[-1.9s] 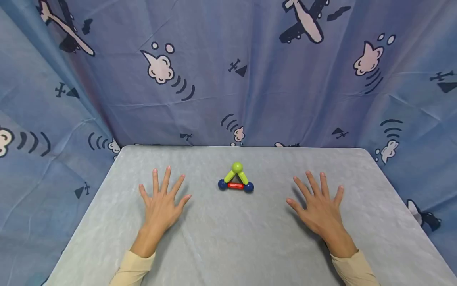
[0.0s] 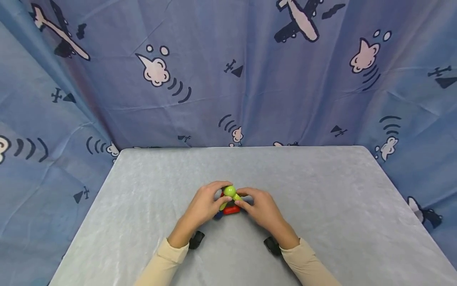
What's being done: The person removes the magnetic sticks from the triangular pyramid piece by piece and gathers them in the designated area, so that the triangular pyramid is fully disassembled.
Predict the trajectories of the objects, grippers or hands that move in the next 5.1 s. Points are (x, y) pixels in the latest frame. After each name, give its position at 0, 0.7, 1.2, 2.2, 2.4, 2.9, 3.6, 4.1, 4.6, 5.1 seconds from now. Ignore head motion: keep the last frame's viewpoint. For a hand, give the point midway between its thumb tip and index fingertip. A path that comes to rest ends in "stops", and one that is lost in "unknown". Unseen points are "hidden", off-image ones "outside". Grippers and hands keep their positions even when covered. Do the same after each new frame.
lime green magnetic ball: (229, 191) (230, 192) (225, 188) (215, 192) (214, 192) (212, 194) (211, 200) stops
lime green magnetic stick: (237, 198) (238, 199) (240, 197) (253, 197) (253, 198) (263, 198) (272, 201) (271, 202) (272, 203) (276, 204)
dark blue magnetic ball: (218, 214) (219, 216) (222, 212) (227, 218) (227, 218) (231, 217) (235, 217) stops
red magnetic stick: (231, 211) (232, 212) (235, 209) (240, 212) (241, 212) (244, 211) stops
light blue magnetic stick: hidden hidden (235, 192) (240, 198) (241, 198) (244, 197) stops
left hand: (240, 191) (241, 193) (235, 186) (224, 191) (224, 193) (220, 195) (221, 200) stops
right hand: (243, 197) (245, 200) (247, 198) (258, 197) (259, 199) (269, 199) (281, 202) (279, 203) (278, 205) (265, 197)

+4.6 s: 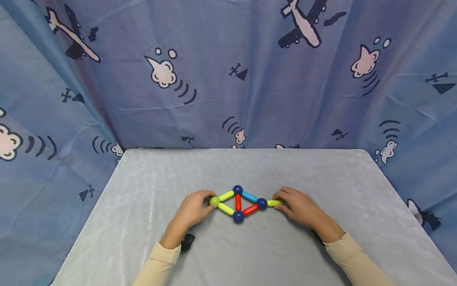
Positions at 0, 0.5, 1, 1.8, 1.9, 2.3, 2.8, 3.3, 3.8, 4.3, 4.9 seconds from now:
right hand: (280, 205) (268, 197) (241, 200) (234, 200) (234, 200) (235, 201) (236, 201) (239, 208) (236, 212) (237, 213) (265, 203)

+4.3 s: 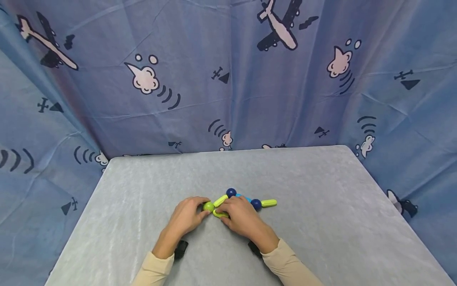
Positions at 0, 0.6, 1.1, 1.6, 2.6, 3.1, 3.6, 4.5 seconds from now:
lime green magnetic ball: (208, 207) (208, 206) (209, 207) (208, 207) (203, 181) (204, 177) stops
dark blue magnetic ball: (233, 220) (233, 220) (234, 220) (240, 218) stops
red magnetic stick: (242, 215) (242, 215) (245, 212) (251, 211) stops
red magnetic stick: (231, 209) (231, 209) (232, 206) (238, 204) stops
left hand: (218, 207) (218, 206) (217, 206) (217, 206) (212, 181) (212, 176) (211, 174) (240, 213)
right hand: (226, 215) (253, 203) (260, 204) (265, 204) stops

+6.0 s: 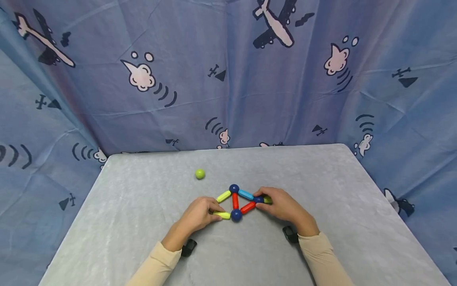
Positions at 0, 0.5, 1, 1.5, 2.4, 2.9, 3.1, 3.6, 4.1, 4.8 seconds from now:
lime green magnetic stick: (223, 214) (219, 215) (203, 205) (191, 190) (191, 185) stops
left hand: (232, 215) (228, 216) (213, 206) (202, 191) (201, 186) (201, 185) (208, 184) (234, 198) stops

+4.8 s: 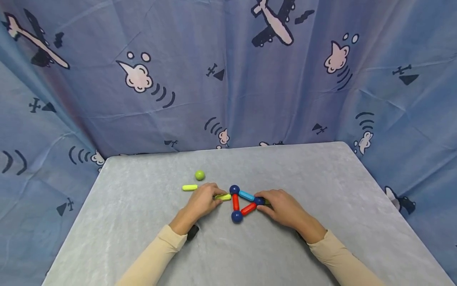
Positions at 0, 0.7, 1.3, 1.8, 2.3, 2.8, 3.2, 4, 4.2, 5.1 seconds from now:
lime green magnetic stick: (224, 197) (222, 198) (216, 199) (200, 201) (191, 201) (188, 196) (188, 197) (190, 193) stops
left hand: (233, 197) (231, 199) (224, 201) (209, 202) (199, 202) (195, 197) (194, 197) (194, 194) (194, 194) (204, 191)

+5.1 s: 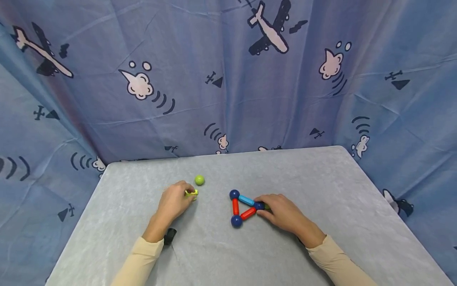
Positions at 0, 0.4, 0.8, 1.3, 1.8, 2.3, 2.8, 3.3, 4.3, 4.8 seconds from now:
dark blue magnetic ball: (234, 195) (234, 195) (235, 194) (235, 194) (235, 195) (233, 195) (229, 196) (214, 205) (208, 218) (208, 218)
red magnetic stick: (236, 207) (236, 207) (236, 207) (236, 207) (236, 207) (234, 208) (232, 208) (226, 213) (222, 218) (221, 219)
left hand: (203, 195) (231, 192) (245, 194) (245, 193) (243, 194) (242, 193) (237, 197) (225, 206) (218, 216) (219, 217)
right hand: (262, 207) (263, 207) (263, 207) (257, 207) (257, 205) (257, 205) (258, 205) (260, 204) (260, 204) (225, 216)

